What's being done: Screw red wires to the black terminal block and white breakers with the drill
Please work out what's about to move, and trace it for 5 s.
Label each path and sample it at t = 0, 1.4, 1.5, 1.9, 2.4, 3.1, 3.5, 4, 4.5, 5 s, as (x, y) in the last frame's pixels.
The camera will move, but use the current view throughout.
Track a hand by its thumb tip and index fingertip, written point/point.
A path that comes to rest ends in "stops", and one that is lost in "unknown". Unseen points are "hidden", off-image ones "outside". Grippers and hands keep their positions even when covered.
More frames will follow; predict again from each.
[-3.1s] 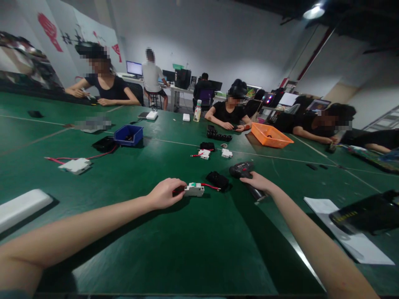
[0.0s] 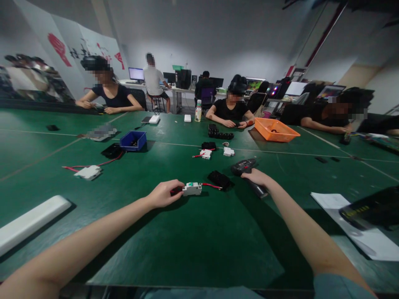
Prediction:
black cordless drill: (248, 172) (263, 179) (269, 197) (245, 230) (237, 227) (255, 220) (252, 181) (247, 179) (256, 186) (256, 186)
right hand: (241, 175)/(243, 176) (260, 182)/(251, 179) (270, 202)/(251, 195) (251, 251)/(223, 234) (239, 242)/(221, 234) (261, 235)/(232, 216) (252, 195)/(252, 189) (251, 188)/(252, 184) (221, 191)/(218, 187) (222, 188)/(221, 185)

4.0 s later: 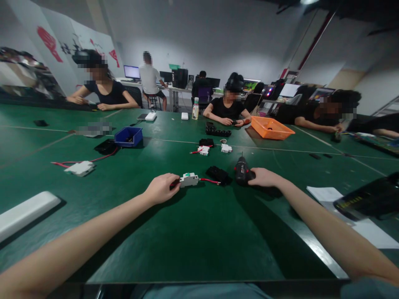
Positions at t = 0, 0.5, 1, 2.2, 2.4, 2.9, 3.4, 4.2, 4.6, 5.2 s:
black cordless drill: (246, 174) (255, 179) (255, 179) (255, 179) (255, 179) (255, 179) (255, 179) (255, 179) (255, 179) (248, 175)
white breaker with green switch: (189, 180) (189, 181) (189, 181) (191, 186) (191, 186) (192, 187) stops
short red wire with ring terminal: (209, 181) (209, 180) (211, 180) (208, 200) (209, 192) stops
left hand: (179, 185)/(180, 182) (180, 185)/(180, 182) (180, 185)/(180, 181) (180, 188)/(183, 186) (180, 189)/(183, 186) (182, 191)/(184, 188) (183, 192)/(185, 189) (182, 192)/(185, 189) (182, 192)/(186, 189) (180, 193)/(182, 186)
right hand: (249, 183)/(250, 179) (219, 186)/(216, 182) (221, 183)/(219, 180) (214, 198)/(212, 197) (216, 193)/(215, 194) (218, 190)/(216, 193) (217, 190)/(216, 193) (218, 190)/(216, 194) (216, 190)/(215, 194) (249, 180)/(247, 165)

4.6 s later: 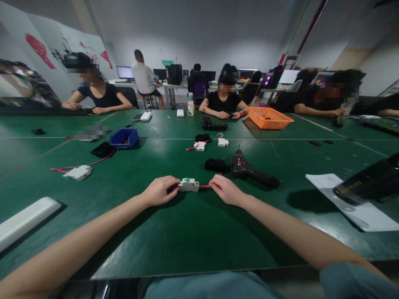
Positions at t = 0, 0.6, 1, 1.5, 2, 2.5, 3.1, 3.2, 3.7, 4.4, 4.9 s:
black cordless drill: (249, 170) (243, 167) (242, 167) (254, 166) (248, 195) (248, 195) (252, 193) (255, 191) (254, 168) (244, 162) (254, 167)
left hand: (178, 188)/(182, 185) (176, 189)/(177, 183) (177, 188)/(181, 178) (179, 191)/(188, 182) (176, 188)/(186, 182) (177, 190)/(186, 182) (177, 190)/(186, 182) (178, 190)/(186, 182) (196, 190)/(198, 185) (191, 187)/(191, 187) (192, 187)/(192, 186)
right hand: (211, 184)/(210, 188) (245, 172)/(242, 158) (242, 175)/(245, 170) (249, 175)/(247, 168) (243, 198)/(234, 198) (246, 197)/(237, 202) (247, 194)/(237, 198) (250, 191)/(240, 194) (257, 178)/(261, 172) (248, 169)/(246, 158) (222, 179)/(221, 176)

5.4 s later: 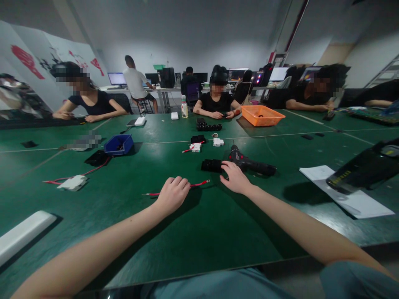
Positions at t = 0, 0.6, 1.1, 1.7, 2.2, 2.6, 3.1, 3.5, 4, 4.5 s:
black terminal block: (213, 166) (218, 172) (218, 173) (225, 167) (222, 178) (221, 181) (220, 183) stops
left hand: (187, 188)/(188, 187) (186, 188)/(188, 187) (186, 188)/(187, 188) (186, 188)/(187, 188) (187, 189)/(196, 182) stops
right hand: (221, 175)/(219, 169) (225, 183)/(226, 180) (226, 179)/(223, 173) (229, 173)/(230, 168) (230, 172)/(235, 183) (229, 174)/(235, 185) (228, 175)/(234, 187) (227, 174)/(235, 188) (236, 192)/(237, 188) (235, 190)/(237, 188)

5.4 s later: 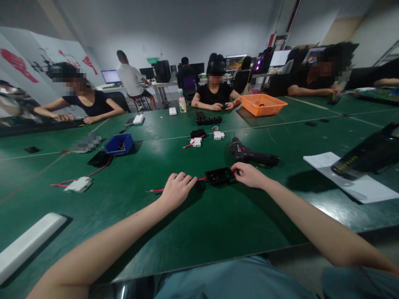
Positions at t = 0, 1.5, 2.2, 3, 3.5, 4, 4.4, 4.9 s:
right hand: (235, 175)/(232, 174) (238, 184)/(232, 177) (237, 182)/(236, 180) (234, 182)/(235, 179) (233, 180)/(232, 177) (231, 177)/(229, 176) (234, 171)/(235, 170) (234, 171)/(235, 171)

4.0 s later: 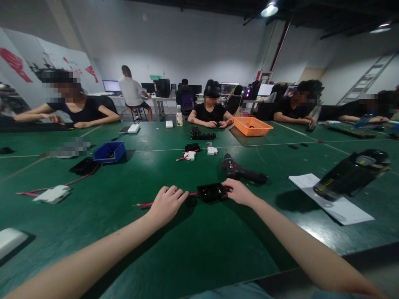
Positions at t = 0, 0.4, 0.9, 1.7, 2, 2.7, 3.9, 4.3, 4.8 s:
black cordless drill: (241, 172) (241, 172) (241, 172) (241, 172) (241, 172) (241, 172) (234, 168) (234, 169) (252, 163)
small metal screw: hidden (227, 185) (227, 186) (228, 183) (209, 185) hidden hidden hidden hidden
right hand: (223, 192)/(221, 191) (226, 187)/(227, 185) (226, 187)/(227, 186) (229, 184)/(229, 186) (214, 186)/(214, 186) (202, 188)/(203, 188) (239, 176)/(239, 170) (236, 177)/(236, 173) (243, 161)/(236, 168)

